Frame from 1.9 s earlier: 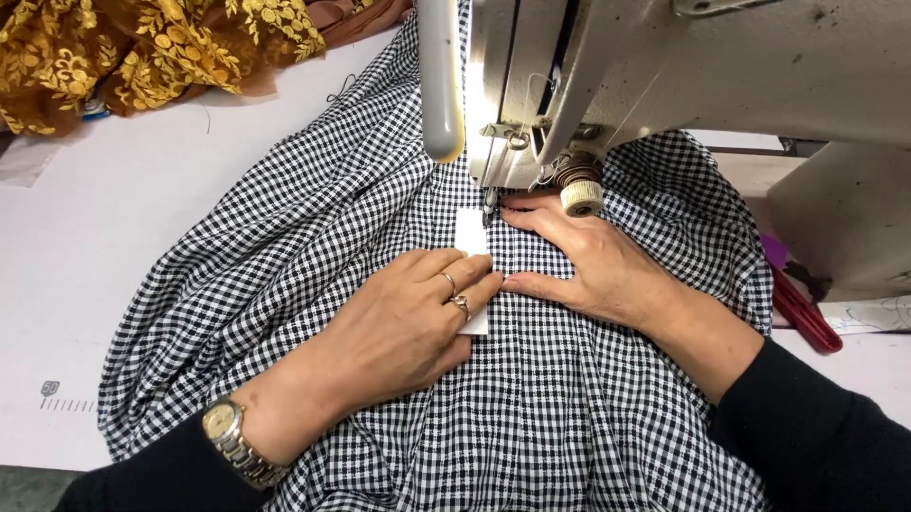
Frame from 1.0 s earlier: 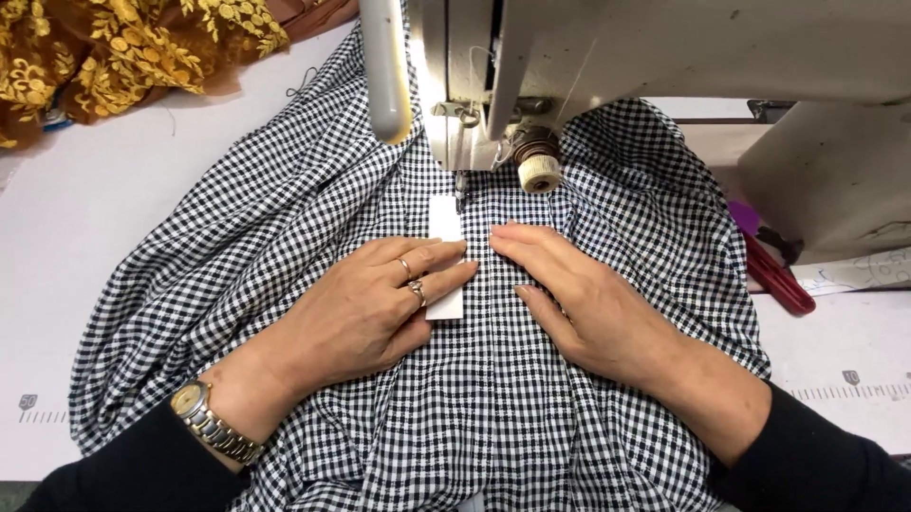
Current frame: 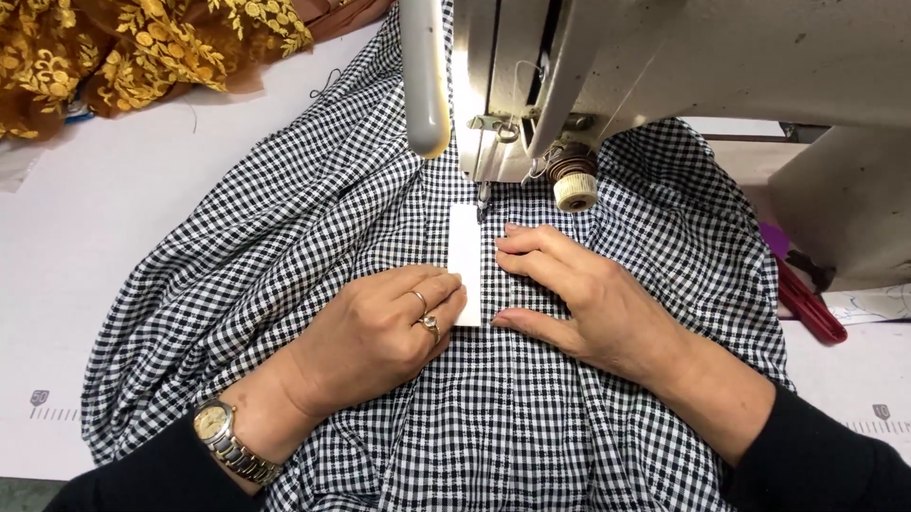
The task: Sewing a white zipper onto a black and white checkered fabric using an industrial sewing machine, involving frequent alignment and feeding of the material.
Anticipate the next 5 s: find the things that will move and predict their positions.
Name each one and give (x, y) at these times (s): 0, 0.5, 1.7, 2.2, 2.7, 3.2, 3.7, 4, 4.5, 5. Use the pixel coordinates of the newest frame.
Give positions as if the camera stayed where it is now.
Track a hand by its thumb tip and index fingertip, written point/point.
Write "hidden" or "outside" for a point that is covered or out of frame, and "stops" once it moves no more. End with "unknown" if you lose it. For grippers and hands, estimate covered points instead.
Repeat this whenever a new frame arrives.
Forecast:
black and white checkered garment with zipper: (448, 316) (449, 316) (455, 302) (457, 298) (456, 296) (455, 297) (455, 277) (444, 312) (438, 350) (438, 361)
white paper guide strip: (464, 265) (462, 269) (468, 240) (472, 237) (469, 238) (469, 237) (472, 206) stops
left hand: (461, 299)/(462, 292) (482, 354)/(469, 295) (481, 310)/(481, 262) (464, 292)/(476, 282) (481, 304)/(477, 285) (481, 300)/(485, 276) (479, 254)/(473, 248) (468, 332)/(451, 331) (398, 493)/(397, 466) outside
right hand: (499, 327)/(494, 266) (500, 324)/(493, 266) (507, 290)/(501, 236) (509, 292)/(504, 236) (510, 291)/(503, 234) (510, 287)/(502, 234) (507, 242)/(543, 222) (535, 280)/(520, 223) (529, 446)/(509, 385) (539, 454)/(512, 404)

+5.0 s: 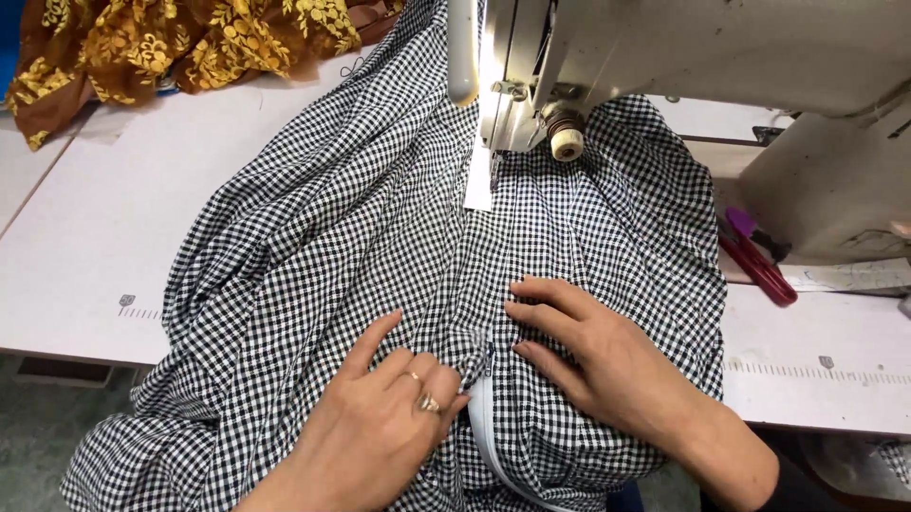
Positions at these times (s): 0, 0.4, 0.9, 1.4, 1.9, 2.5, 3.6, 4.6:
black and white checkered garment with zipper: (444, 273) (445, 272) (445, 265) (450, 255) (455, 248) (456, 245) (460, 248) (454, 242)
left hand: (464, 389)/(439, 399) (378, 325)/(344, 272) (264, 252)/(276, 219) (448, 316)/(491, 243) (467, 322)/(505, 260) (474, 318)/(504, 259) (474, 307)/(480, 284) (479, 308)/(491, 286)
right hand: (519, 352)/(501, 313) (487, 377)/(476, 317) (486, 361)/(471, 347) (490, 386)/(484, 290) (493, 388)/(503, 321) (491, 382)/(500, 329) (503, 370)/(501, 324) (538, 198)/(503, 189)

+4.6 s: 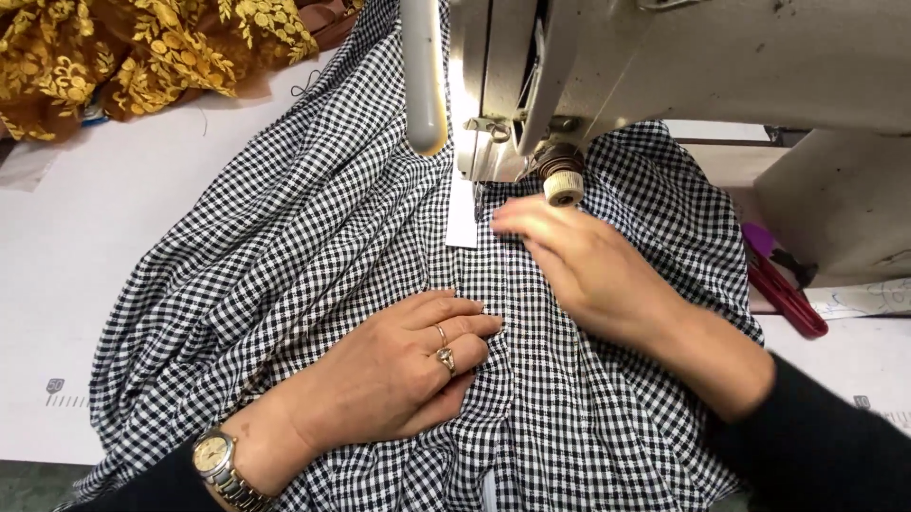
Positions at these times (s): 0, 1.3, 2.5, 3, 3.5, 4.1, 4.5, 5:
left hand: (473, 382)/(486, 353) (447, 300)/(447, 253) (459, 290)/(474, 250) stops
right hand: (535, 240)/(492, 227) (487, 308)/(486, 251) stops

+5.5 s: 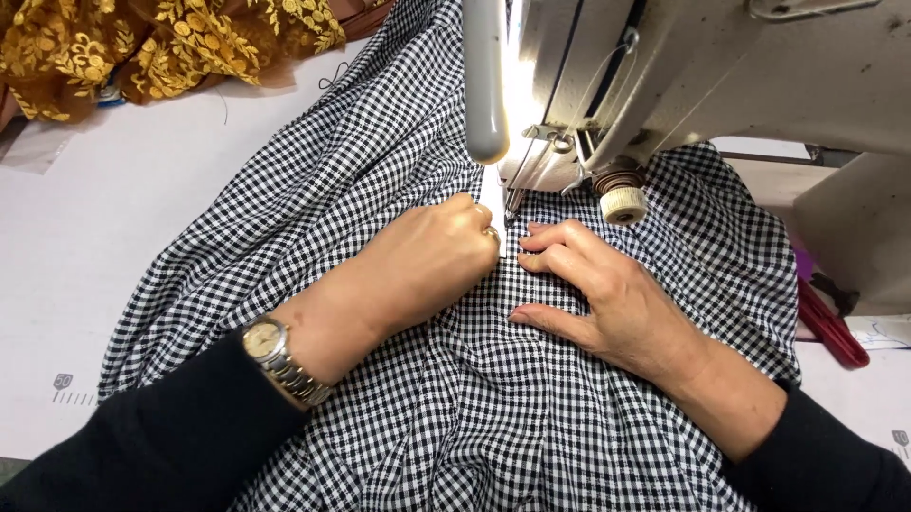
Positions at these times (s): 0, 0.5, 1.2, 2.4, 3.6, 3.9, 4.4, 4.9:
black and white checkered garment with zipper: (467, 306) (467, 304) (469, 303) (466, 292) (470, 300) (473, 285) (469, 294) (470, 299)
white paper guide strip: (492, 202) (496, 269) (496, 270) (487, 267) (499, 242) (501, 228) stops
left hand: (477, 259)/(460, 263) (484, 321)/(463, 341) (486, 315)/(493, 310) (506, 351)/(501, 292) (512, 318)/(507, 271) (513, 299)/(514, 252) (510, 291)/(500, 260) (511, 287)/(500, 262)
right hand: (517, 320)/(519, 266) (519, 322)/(523, 269) (520, 318)/(520, 264) (525, 321)/(519, 262) (534, 288)/(530, 237) (537, 268)/(536, 209) (513, 250)/(542, 207) (508, 245)/(534, 209)

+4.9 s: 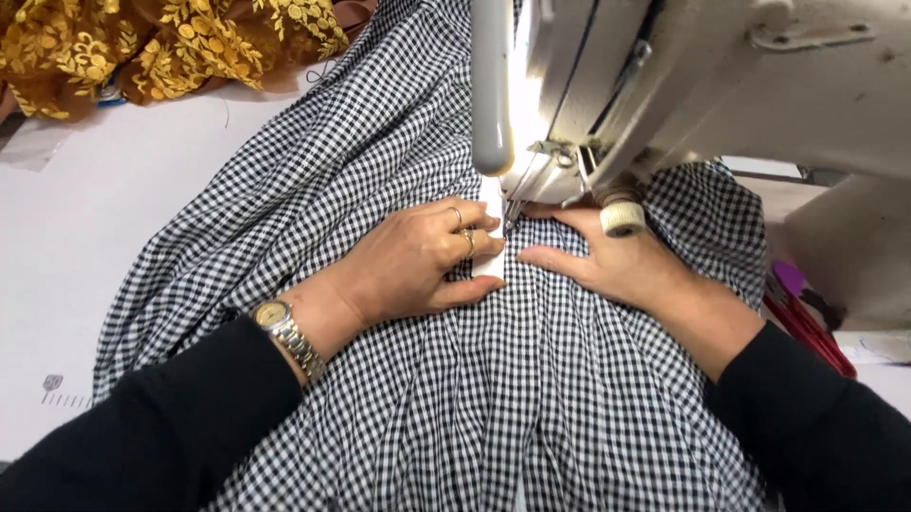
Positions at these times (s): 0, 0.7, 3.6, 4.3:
black and white checkered garment with zipper: (461, 292) (438, 360) (502, 399) (485, 361)
left hand: (501, 279)/(490, 257) outside (122, 466)/(165, 448) (106, 333)/(133, 282)
right hand: (498, 237)/(523, 207) (656, 462)/(656, 397) outside (664, 423)/(641, 399)

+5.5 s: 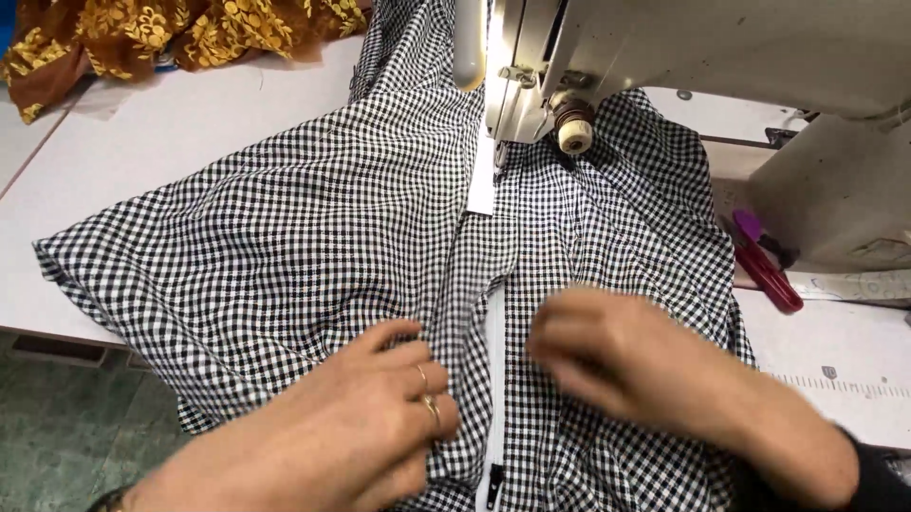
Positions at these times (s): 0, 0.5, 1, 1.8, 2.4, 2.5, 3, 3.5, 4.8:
black and white checkered garment with zipper: (455, 284) (457, 270) (456, 249) (453, 241) (456, 244) (455, 244) (456, 240) (454, 235) (452, 245)
left hand: (424, 442)/(438, 427) (493, 345)/(485, 287) (509, 347)/(503, 257) (494, 307)/(487, 280) (483, 300)/(506, 254) (483, 300)/(507, 254) (470, 305)/(505, 256) (468, 305)/(510, 261) (469, 309)/(506, 268)
right hand: (538, 370)/(531, 374) (526, 298)/(530, 270) (516, 294)/(517, 260) (523, 263)/(520, 208) (527, 263)/(521, 212) (527, 263)/(519, 213) (525, 262)/(517, 211) (541, 200)/(515, 176) (533, 190)/(516, 171)

